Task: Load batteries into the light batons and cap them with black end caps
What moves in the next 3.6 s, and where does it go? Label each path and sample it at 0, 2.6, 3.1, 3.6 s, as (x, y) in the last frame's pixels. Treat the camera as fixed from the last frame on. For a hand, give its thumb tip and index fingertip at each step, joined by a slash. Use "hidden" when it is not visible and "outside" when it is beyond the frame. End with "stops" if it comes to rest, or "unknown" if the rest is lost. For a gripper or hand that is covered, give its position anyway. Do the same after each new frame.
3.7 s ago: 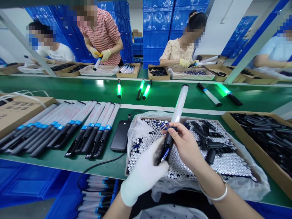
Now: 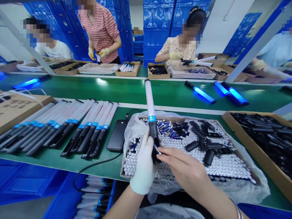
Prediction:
light baton with black handle: (152, 119) hidden hidden (149, 126)
right hand: (169, 158)/(156, 157) (160, 142)/(147, 137) (158, 152)/(149, 152) (153, 157)/(145, 151)

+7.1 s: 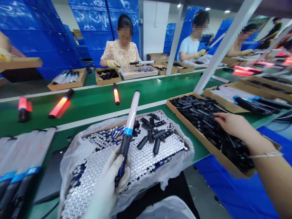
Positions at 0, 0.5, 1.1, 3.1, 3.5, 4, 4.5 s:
light baton with black handle: (128, 133) (128, 131) (126, 137) (115, 133) (115, 135) (111, 133) (105, 131)
black end cap: hidden hidden hidden hidden (156, 124) (119, 160) (103, 179)
left hand: (127, 156)/(123, 147) (131, 157)/(122, 146) (121, 165)/(126, 148) (119, 159)/(111, 150) (114, 157)/(114, 148) (116, 159)/(112, 144) (92, 167)/(107, 148)
right hand: (214, 118)/(213, 115) (201, 106)/(201, 106) (135, 157)/(134, 157) (185, 113)/(183, 111) (157, 127)/(157, 116) (121, 168)/(117, 149) (105, 166)/(101, 164)

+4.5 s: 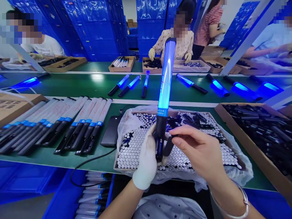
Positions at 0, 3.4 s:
light baton with black handle: (99, 125) (161, 117)
right hand: (170, 137)/(168, 134) (175, 146)/(171, 141)

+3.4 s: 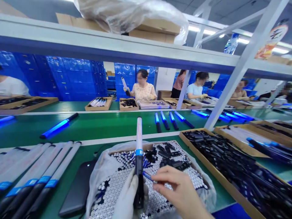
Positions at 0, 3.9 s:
right hand: (153, 184)/(149, 180) (135, 188)/(126, 185)

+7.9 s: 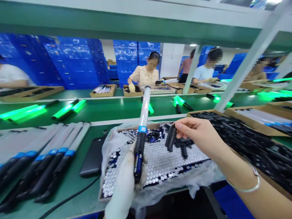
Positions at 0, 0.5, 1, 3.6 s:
light baton with black handle: (69, 154) (69, 154) (69, 154) (96, 132)
black end cap: (171, 137) (154, 148) (137, 168) hidden
left hand: (132, 148)/(133, 144) (129, 148)/(137, 140) (125, 151)/(136, 141) (91, 155)/(93, 140)
right hand: (173, 125)/(171, 128) (158, 135)/(157, 138) (142, 154)/(140, 158) (142, 137)/(145, 136)

